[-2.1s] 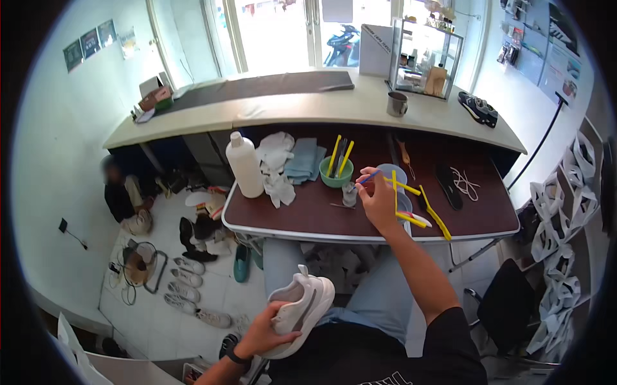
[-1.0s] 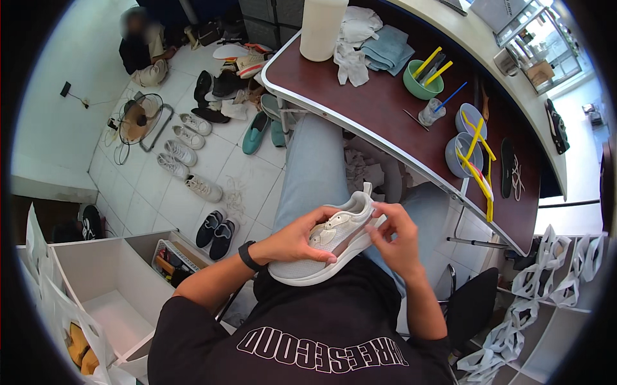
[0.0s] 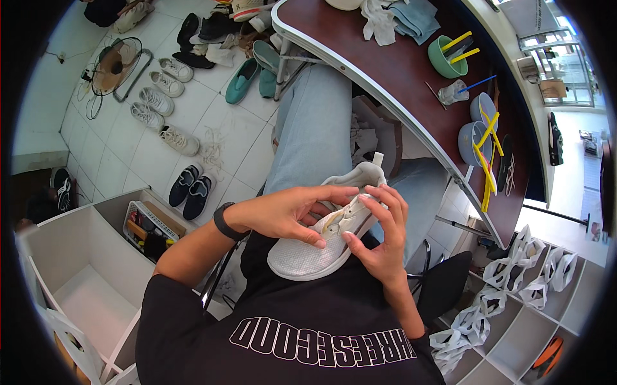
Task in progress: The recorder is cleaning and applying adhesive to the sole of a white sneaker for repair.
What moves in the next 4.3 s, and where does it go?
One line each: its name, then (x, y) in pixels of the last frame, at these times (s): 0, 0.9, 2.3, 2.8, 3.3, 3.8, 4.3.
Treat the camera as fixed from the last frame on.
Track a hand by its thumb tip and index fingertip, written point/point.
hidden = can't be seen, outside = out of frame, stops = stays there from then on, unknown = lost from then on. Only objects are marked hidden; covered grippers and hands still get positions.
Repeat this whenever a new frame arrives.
white sneaker with brown stripe: (330, 229) (339, 279) (322, 237) (335, 184) (327, 195) stops
crumpled white tissue: (379, 23) (379, 23) (379, 23) (379, 23) (379, 23) (373, 19) (390, 55)
left hand: (325, 250)/(357, 189) (341, 278)/(373, 232) (316, 248)/(338, 205) (321, 212)/(357, 206) (350, 188)/(372, 164) (451, 369)/(469, 359) (442, 195)/(465, 186)
right hand: (346, 233)/(361, 199) (363, 274)/(384, 240) (339, 255)/(343, 231) (448, 237)/(465, 230) (404, 170)/(415, 149) (345, 52)/(354, 33) (397, 86)/(407, 72)

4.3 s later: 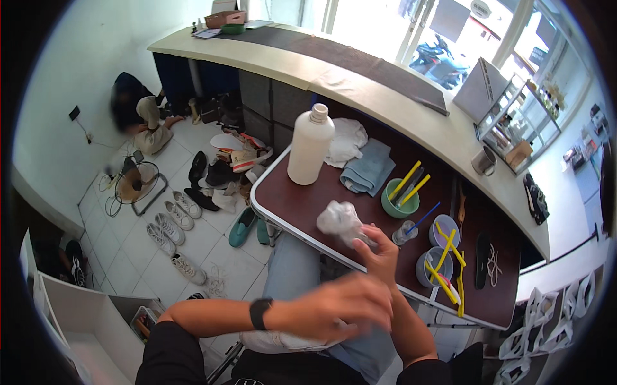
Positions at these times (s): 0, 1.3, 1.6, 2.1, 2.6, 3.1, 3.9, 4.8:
crumpled white tissue: (341, 221) (377, 279) (358, 275) (368, 280) (401, 272) (401, 288) (395, 256) (364, 339)
white plastic bottle: (310, 146) (310, 146) (310, 146) (308, 143) (330, 219) (333, 257) (320, 226) (314, 178)
left hand: (367, 331)/(382, 324) (348, 269)/(352, 243) (332, 258)/(334, 240) (323, 168)/(295, 131) (324, 244)/(321, 194) (314, 274)/(330, 231) (300, 251)/(321, 196) (300, 218)/(293, 187)
right hand: (352, 244)/(360, 229) (361, 278)/(359, 269) (354, 267)/(357, 258) (366, 269)/(365, 259) (388, 262)/(398, 247) (381, 276)/(391, 264) (371, 251)/(381, 237) (361, 334)/(356, 328)

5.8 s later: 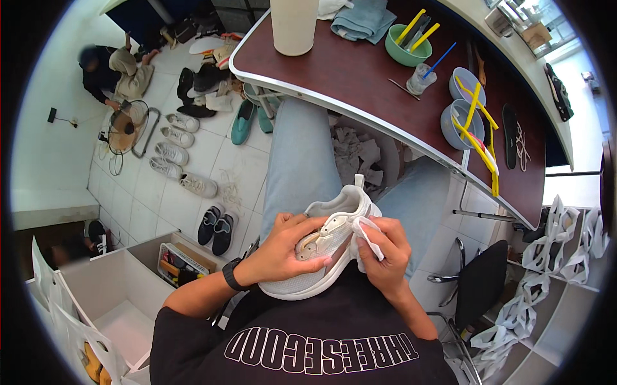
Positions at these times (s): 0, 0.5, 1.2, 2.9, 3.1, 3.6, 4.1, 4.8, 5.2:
white sneaker with brown stripe: (323, 245) (315, 245) (308, 243) (313, 246) (315, 248) (318, 245) (315, 218) (298, 226) (298, 227)
crumpled white tissue: (366, 239) (344, 252) (335, 259) (347, 243) (373, 223) (365, 243) (378, 225) (385, 145) (339, 57)
left hand: (327, 263)/(332, 223) (320, 259)/(334, 219) (310, 248)/(333, 214) (312, 251)/(336, 216) (312, 252)/(336, 218) (317, 257)/(339, 217) (301, 244)/(325, 223) (302, 240)/(306, 192) (303, 258)/(307, 212)
right hand: (358, 240)/(361, 224) (341, 257)/(333, 242) (335, 264)/(324, 249) (344, 250)/(336, 233) (365, 232)/(362, 213) (358, 244)/(353, 228) (396, 208)/(389, 200) (406, 145)/(419, 134) (352, 57)/(368, 47)

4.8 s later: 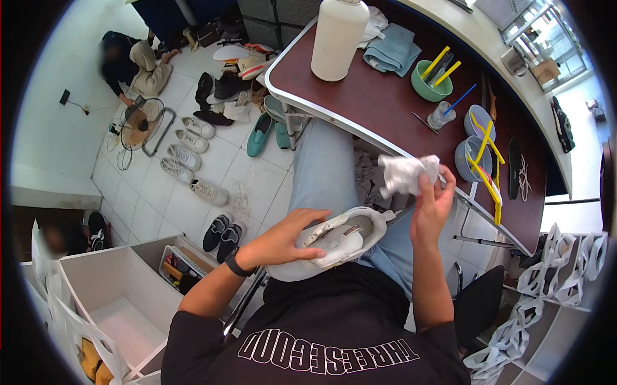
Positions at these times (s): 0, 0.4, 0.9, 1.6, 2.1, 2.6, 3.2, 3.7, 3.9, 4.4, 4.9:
white sneaker with brown stripe: (328, 244) (333, 249) (326, 245) (319, 249) (318, 240) (335, 242) (337, 241) (327, 243) (324, 231) (322, 219) (322, 214)
crumpled white tissue: (407, 175) (370, 86) (348, 67) stops
white plastic bottle: (338, 38) (338, 38) (338, 38) (340, 35) (396, 50) (395, 56) (393, 40) (374, 23) (372, 26) (365, 23) (363, 24)
left hand: (321, 257)/(329, 212) (322, 274)/(330, 231) (314, 261)/(323, 223) (305, 249)/(314, 223) (309, 236)/(314, 211) (329, 240)/(335, 210) (330, 240)/(334, 210) (318, 247)/(322, 218) (313, 242)/(312, 214) (309, 232)/(303, 201) (302, 218)/(299, 198)
right hand: (424, 176)/(436, 166) (383, 88)/(396, 79) (387, 103)/(418, 72) (318, 39)/(363, 19) (389, 68)/(412, 45) (391, 59)/(418, 41) (391, 39)/(414, 24) (367, 30)/(402, 12) (361, 34)/(399, 18) (350, 33)/(390, 15) (346, 30)/(382, 13)

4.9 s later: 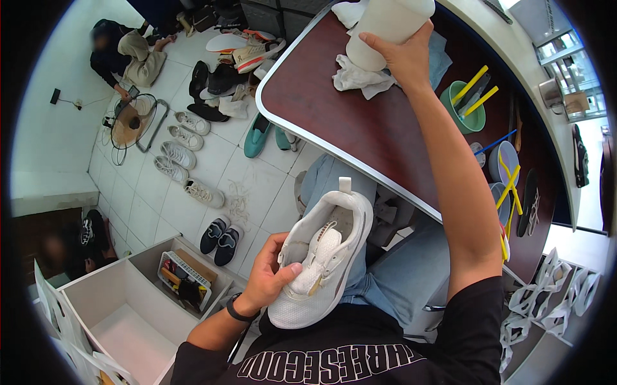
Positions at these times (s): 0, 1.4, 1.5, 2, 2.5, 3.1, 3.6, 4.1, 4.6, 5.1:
white sneaker with brown stripe: (320, 260) (385, 310) (386, 308) (379, 320) (382, 354) (388, 352) (400, 372) (385, 361) (348, 366) (357, 368)
thin metal pick: (444, 159) (444, 159) (444, 159) (444, 159) (444, 159) (444, 159) (444, 159) (444, 159) (444, 159) (423, 159)
left hand: (299, 268)/(296, 238) (319, 253)/(313, 213) (327, 254)/(311, 209) (312, 231)/(266, 185) (327, 258)/(302, 192) (312, 304)/(315, 229) (315, 328)/(326, 295) (329, 301)/(345, 258) (295, 313)/(296, 239) (317, 312)/(346, 273)
right hand: (362, 32)/(410, 12) (343, 280)/(356, 242) (336, 283)/(341, 249) (378, 256)/(389, 221) (366, 262)/(344, 235) (362, 252)/(339, 251) (420, 248)/(423, 231) (392, 254)/(393, 253) (433, 178)/(435, 164) (426, 162)/(426, 151)

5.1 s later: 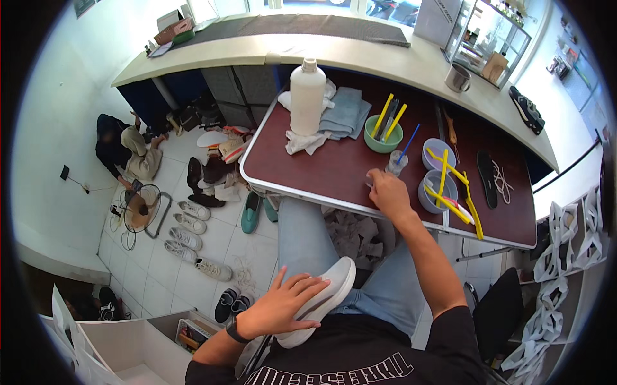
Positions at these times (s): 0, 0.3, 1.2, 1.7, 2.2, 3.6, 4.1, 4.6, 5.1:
white sneaker with brown stripe: (316, 302) (352, 279) stops
crumpled white tissue: (306, 142) (306, 142) (311, 149) (326, 164) (366, 235) (364, 208) (376, 212) (383, 222) (390, 224)
thin metal pick: (369, 185) (347, 228) (337, 247) (346, 239) (383, 228) (391, 228) (402, 216) (396, 209) (399, 210)
left hand: (316, 325)/(328, 281) (324, 237)/(324, 205) (302, 164)/(299, 154) (314, 176)/(310, 169) (368, 228)/(364, 219) (351, 199)/(346, 184) (363, 202)/(365, 193) (375, 219)/(376, 214) (378, 217)/(383, 212)
right hand: (374, 187)/(370, 178) (350, 234)/(346, 223) (331, 249)/(328, 243) (344, 242)/(339, 237) (384, 230)/(382, 223) (386, 239)/(388, 230) (397, 230)/(397, 222) (385, 222)/(387, 216) (387, 223)/(391, 218)

